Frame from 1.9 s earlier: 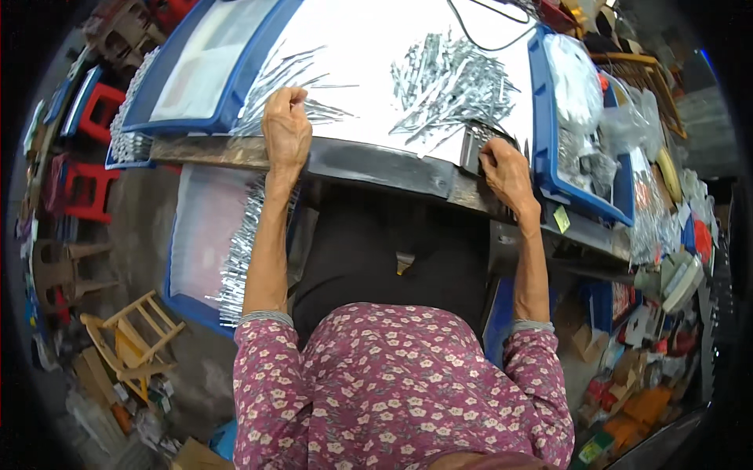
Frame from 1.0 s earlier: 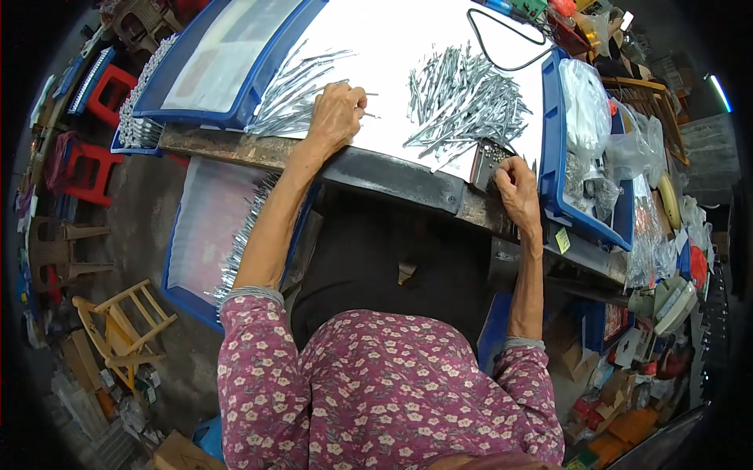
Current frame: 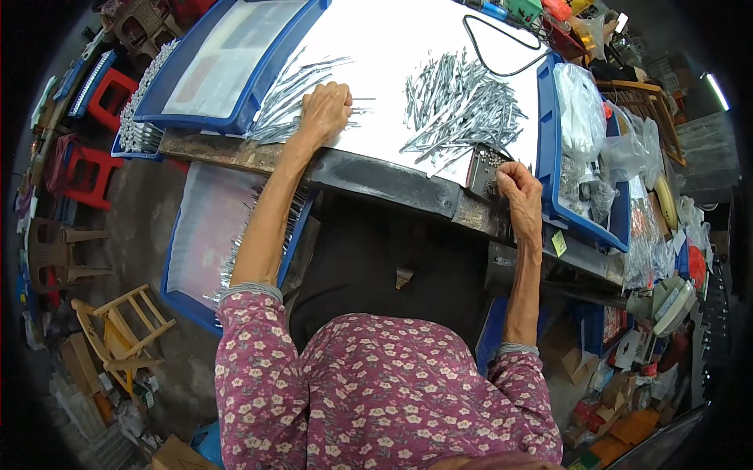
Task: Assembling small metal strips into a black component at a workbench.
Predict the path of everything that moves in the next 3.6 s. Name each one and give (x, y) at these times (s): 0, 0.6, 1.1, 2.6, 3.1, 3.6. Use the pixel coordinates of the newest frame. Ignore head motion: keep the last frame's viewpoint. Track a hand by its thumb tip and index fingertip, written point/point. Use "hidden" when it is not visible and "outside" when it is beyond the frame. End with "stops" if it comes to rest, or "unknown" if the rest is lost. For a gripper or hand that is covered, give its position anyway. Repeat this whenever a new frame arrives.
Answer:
thin silver metal strip: (353, 109) (402, 101) (462, 156) (471, 171) stops
left hand: (346, 109)/(343, 107) (394, 107)/(396, 105) (452, 157)/(450, 157) (467, 179)/(463, 180) (456, 174)/(456, 174) (457, 174)/(458, 178)
right hand: (501, 175)/(497, 175) (498, 176)/(499, 171) (487, 171)/(489, 165) (476, 169)/(483, 168) (482, 171)/(487, 159) (487, 162)/(482, 153)

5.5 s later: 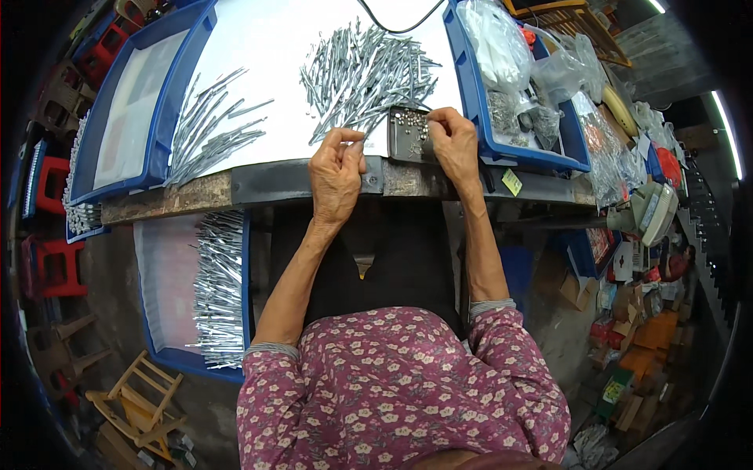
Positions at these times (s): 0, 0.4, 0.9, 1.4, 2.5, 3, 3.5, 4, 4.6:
thin silver metal strip: (367, 133) (373, 129) (375, 134) (373, 133) (375, 136) (381, 139) (390, 137) (379, 127) (376, 120)
left hand: (361, 143)/(365, 140) (366, 143)/(370, 142) (369, 148)/(372, 146) (364, 149)/(368, 147) (369, 147)/(370, 141) (374, 148)/(375, 142) (379, 146)/(380, 142) (373, 135)/(379, 135) (371, 131)/(373, 129)
right hand: (433, 120)/(430, 120) (409, 120)/(413, 119) (403, 123)/(409, 124) (403, 130)/(406, 127) (390, 144)/(391, 139) (387, 147)/(392, 138) (397, 142)/(403, 123) (387, 128)/(392, 112) (388, 119)/(382, 114)

